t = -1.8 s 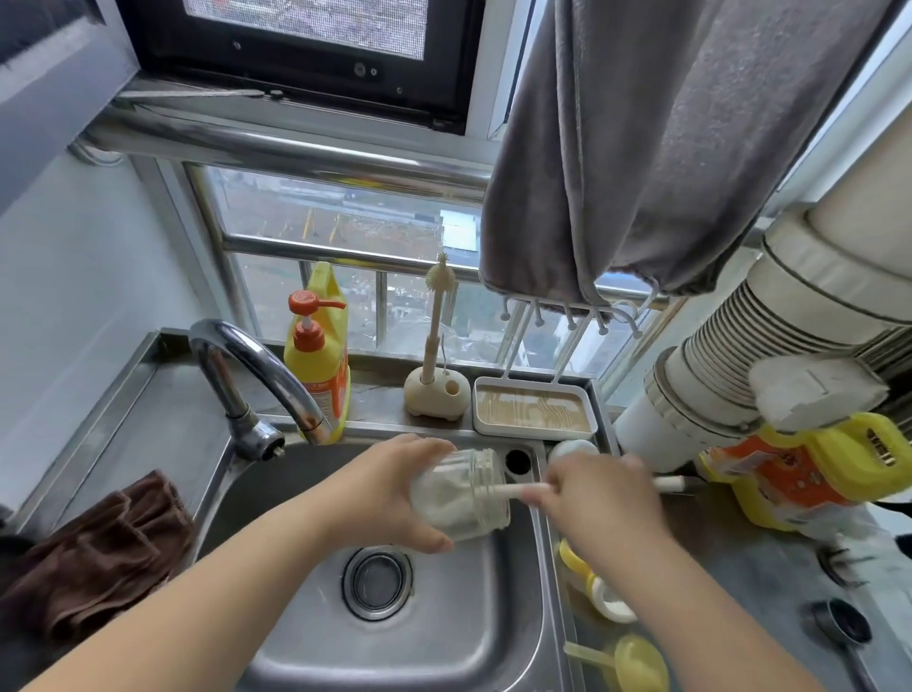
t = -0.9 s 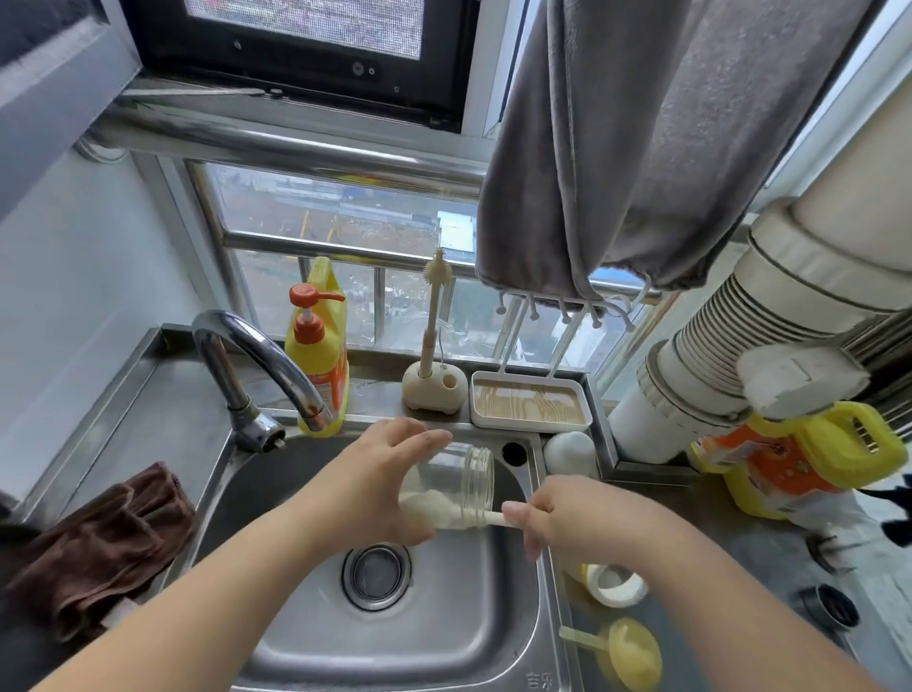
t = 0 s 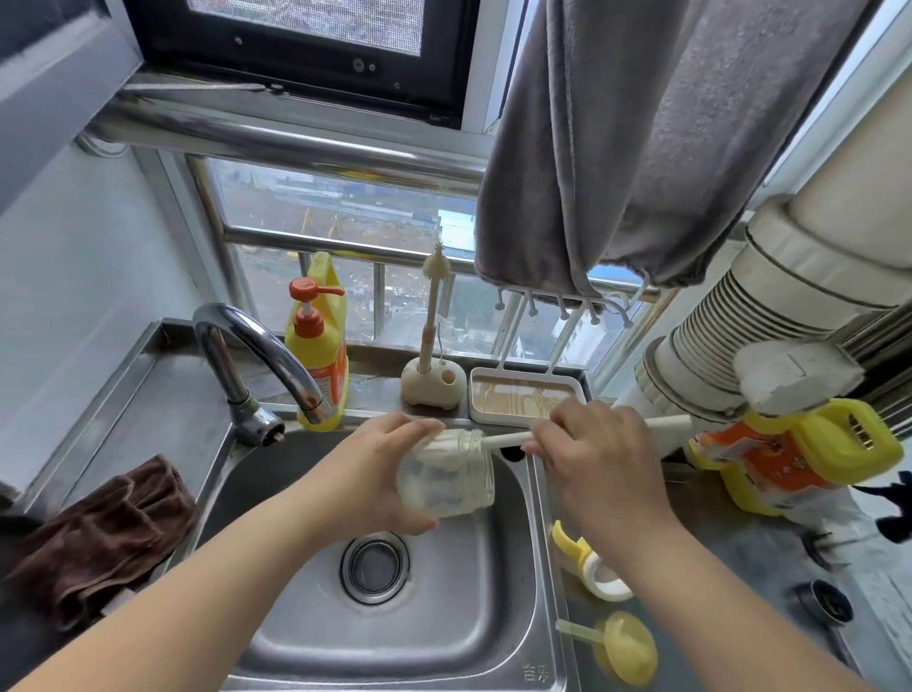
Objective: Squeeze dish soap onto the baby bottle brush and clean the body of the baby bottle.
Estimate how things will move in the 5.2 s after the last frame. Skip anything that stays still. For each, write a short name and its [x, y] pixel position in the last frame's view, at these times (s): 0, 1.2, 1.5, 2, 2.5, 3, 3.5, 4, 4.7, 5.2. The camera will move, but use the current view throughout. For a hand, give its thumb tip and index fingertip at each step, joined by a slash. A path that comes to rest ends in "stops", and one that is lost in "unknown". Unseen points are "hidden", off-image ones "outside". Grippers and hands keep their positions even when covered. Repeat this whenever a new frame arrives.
clear baby bottle: [443, 477] [435, 475] [448, 486] [452, 497] [470, 501] [463, 481] [449, 503] [454, 519] [437, 494] [446, 503]
white long-handled bottle brush: [539, 438] [537, 465] [534, 475] [532, 493] [552, 468] [552, 464] [533, 498] [533, 486] [552, 469] [531, 473]
left hand: [438, 528]/[448, 421] [439, 526]/[435, 421] [447, 537]/[451, 428] [462, 519]/[449, 426] [462, 552]/[480, 441] [462, 530]/[468, 425] [453, 560]/[462, 447] [452, 572]/[473, 465] [437, 542]/[454, 439] [442, 550]/[462, 443]
right hand: [533, 434]/[550, 449] [516, 450]/[529, 450] [507, 472]/[529, 475] [510, 474]/[517, 475] [534, 465]/[558, 487] [523, 448]/[538, 450] [509, 479]/[522, 484] [510, 479]/[526, 486] [536, 461]/[549, 466] [511, 472]/[527, 481]

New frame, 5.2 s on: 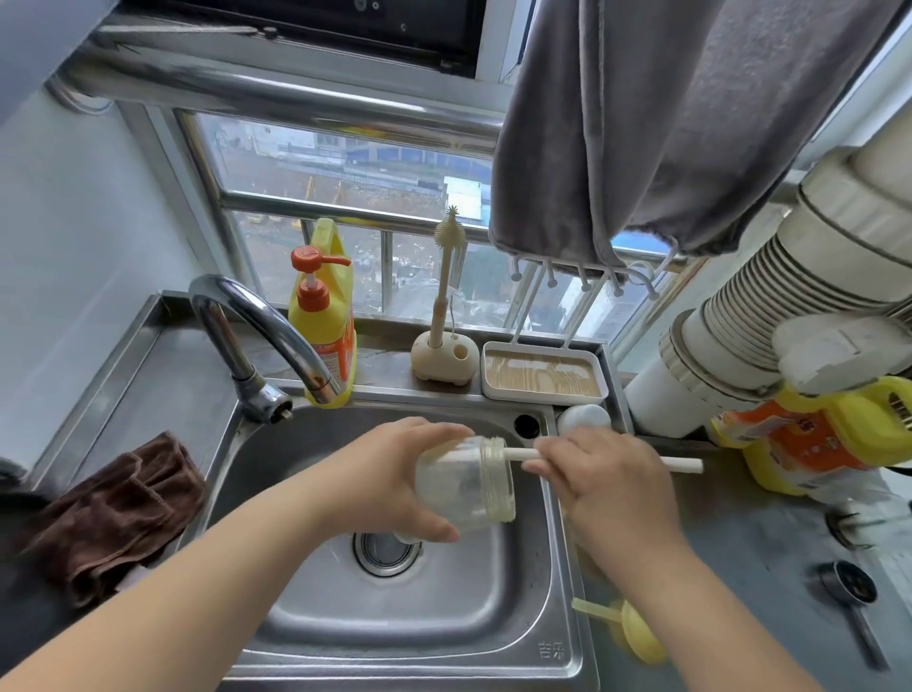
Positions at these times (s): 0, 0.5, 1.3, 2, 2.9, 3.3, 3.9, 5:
clear baby bottle: [462, 487] [464, 481] [456, 476] [460, 490] [461, 481] [450, 474] stops
white long-handled bottle brush: [553, 457] [539, 460] [576, 460] [559, 476] [551, 469] [551, 467] [571, 455] [557, 455]
left hand: [458, 536]/[478, 424] [455, 529]/[474, 414] [454, 529]/[470, 411] [459, 538]/[474, 419] [457, 555]/[459, 427] [450, 526]/[466, 403] [450, 519]/[456, 398] [458, 529]/[456, 405]
right hand: [532, 455]/[547, 464] [509, 447]/[523, 447] [548, 463]/[584, 482] [528, 456]/[546, 463] [513, 458]/[538, 466] [511, 458]/[539, 471] [532, 435]/[551, 436] [522, 450]/[550, 471]

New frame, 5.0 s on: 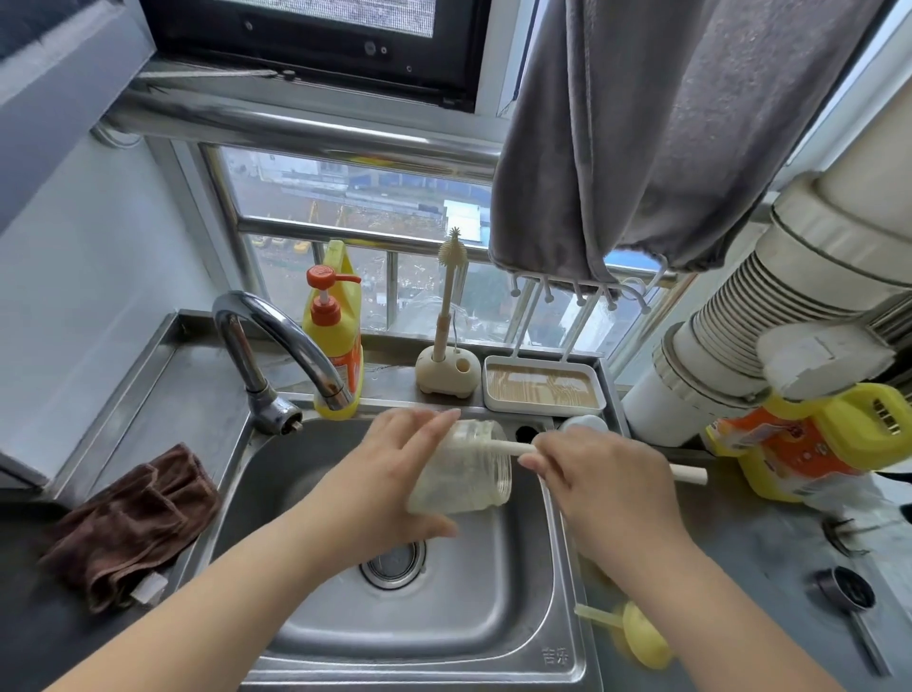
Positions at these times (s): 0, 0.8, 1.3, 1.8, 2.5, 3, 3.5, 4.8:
clear baby bottle: [457, 468] [456, 495] [451, 483] [443, 489] [471, 499] [453, 481] [443, 476] [453, 470]
white long-handled bottle brush: [556, 455] [538, 486] [545, 482] [563, 504] [556, 480] [562, 493] [542, 498] [560, 469]
left hand: [464, 524]/[460, 410] [456, 542]/[471, 427] [449, 531]/[464, 422] [435, 546]/[457, 439] [464, 547]/[484, 441] [446, 539]/[463, 435] [437, 537]/[452, 438] [456, 523]/[469, 407]
right hand: [523, 451]/[549, 471] [501, 464]/[523, 474] [514, 461]/[525, 471] [524, 486]/[546, 509] [521, 484]/[556, 503] [531, 465]/[548, 485] [507, 473]/[525, 486] [531, 445]/[553, 452]

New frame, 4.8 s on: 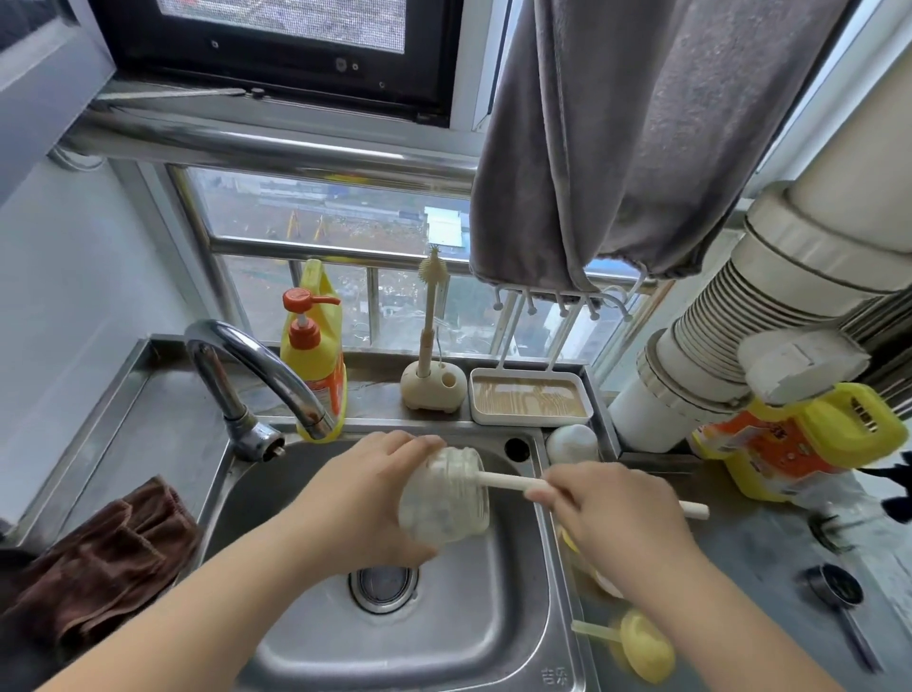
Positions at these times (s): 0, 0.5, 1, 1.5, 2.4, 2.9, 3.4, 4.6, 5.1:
clear baby bottle: [440, 497] [433, 502] [431, 462] [429, 508] [443, 460] [431, 464] [429, 460] [460, 490] [443, 518]
white long-handled bottle brush: [550, 489] [556, 463] [552, 527] [626, 427] [554, 527] [610, 444] [581, 520] [579, 524] [592, 509]
left hand: [445, 554]/[455, 429] [432, 553]/[443, 442] [404, 506]/[438, 416] [430, 568]/[439, 451] [426, 496]/[449, 404] [416, 519]/[434, 406] [426, 501]/[429, 403] [455, 552]/[470, 428] [422, 573]/[457, 448]
right hand: [520, 467]/[542, 472] [529, 460]/[565, 478] [521, 502]/[534, 549] [613, 430]/[625, 435] [534, 498]/[535, 567] [593, 446]/[595, 452] [556, 495]/[562, 539] [549, 510]/[561, 545] [564, 490]/[582, 514]

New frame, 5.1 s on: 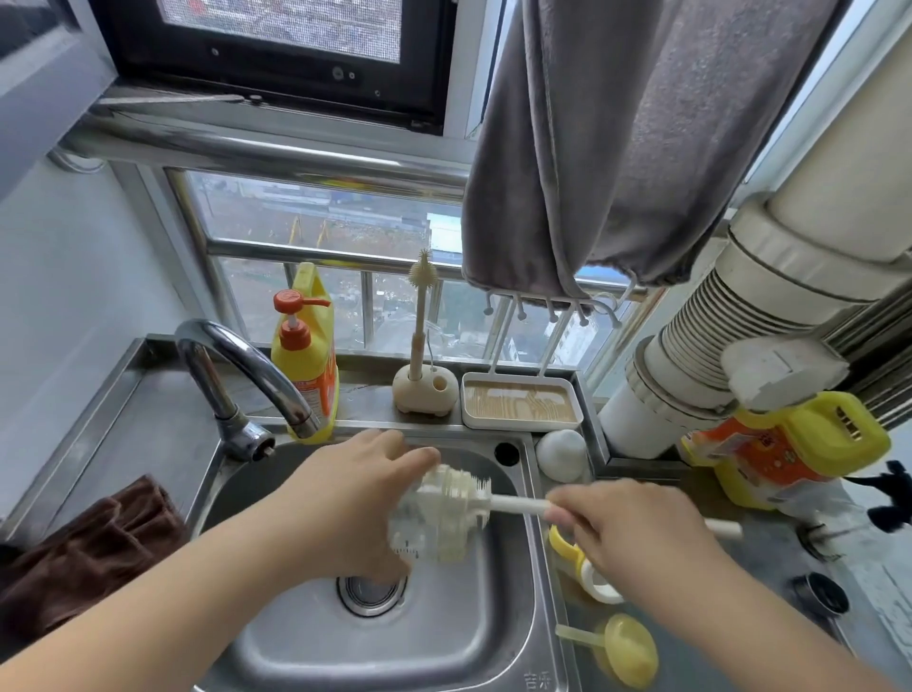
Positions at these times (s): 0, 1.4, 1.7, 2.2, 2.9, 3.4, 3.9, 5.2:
clear baby bottle: [425, 518] [430, 482] [436, 517] [413, 514] [442, 494] [435, 499] [424, 498] [443, 519]
white long-handled bottle brush: [571, 511] [527, 542] [569, 473] [539, 486] [525, 527] [525, 522] [563, 493] [545, 478]
left hand: [402, 572]/[441, 449] [419, 554]/[424, 424] [433, 572]/[451, 444] [413, 568]/[426, 452] [411, 544]/[434, 438] [418, 591]/[425, 466] [402, 560]/[417, 447] [439, 581]/[463, 451]
right hand: [544, 491]/[562, 516] [505, 523]/[508, 572] [539, 471]/[563, 489] [515, 490]/[543, 511] [496, 507]/[509, 540] [484, 515]/[505, 549] [518, 477]/[541, 493] [512, 471]/[538, 493]

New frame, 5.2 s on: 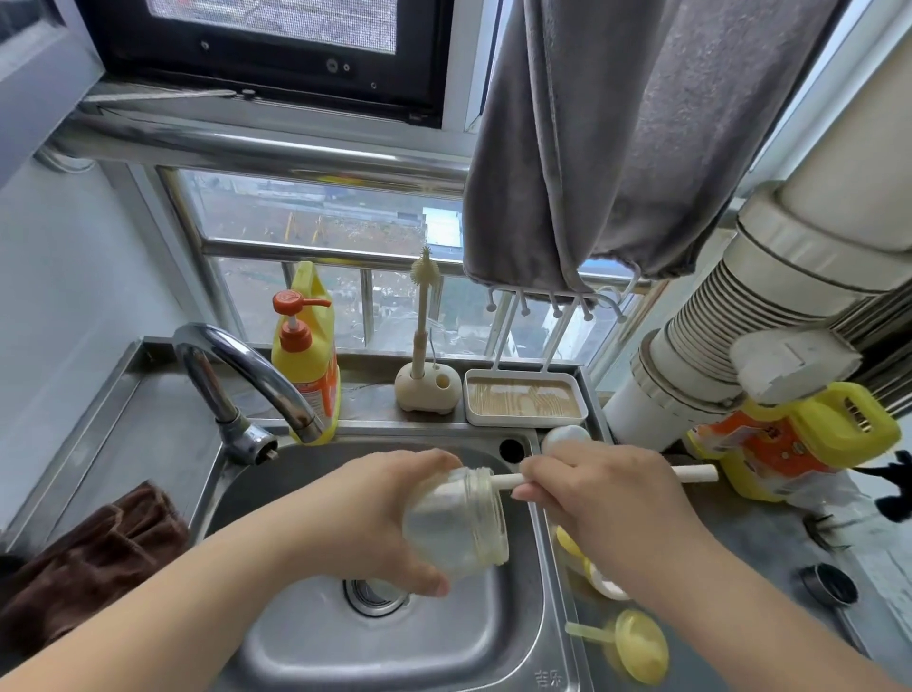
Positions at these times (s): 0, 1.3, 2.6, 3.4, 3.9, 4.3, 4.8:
clear baby bottle: [453, 522] [455, 516] [406, 529] [414, 510] [410, 486] [412, 503] [417, 503]
white long-handled bottle brush: [556, 479] [543, 506] [555, 518] [529, 473] [566, 473] [534, 456] [523, 450]
left hand: [451, 587]/[471, 453] [455, 584]/[468, 453] [442, 542]/[409, 494] [432, 523]/[423, 483] [402, 485]/[418, 460] [418, 514]/[433, 480] [421, 518]/[447, 488]
right hand: [522, 473]/[548, 493] [497, 494]/[539, 511] [537, 495]/[536, 508] [525, 469]/[513, 490] [568, 474]/[539, 481] [538, 449]/[525, 472] [525, 446]/[509, 467]

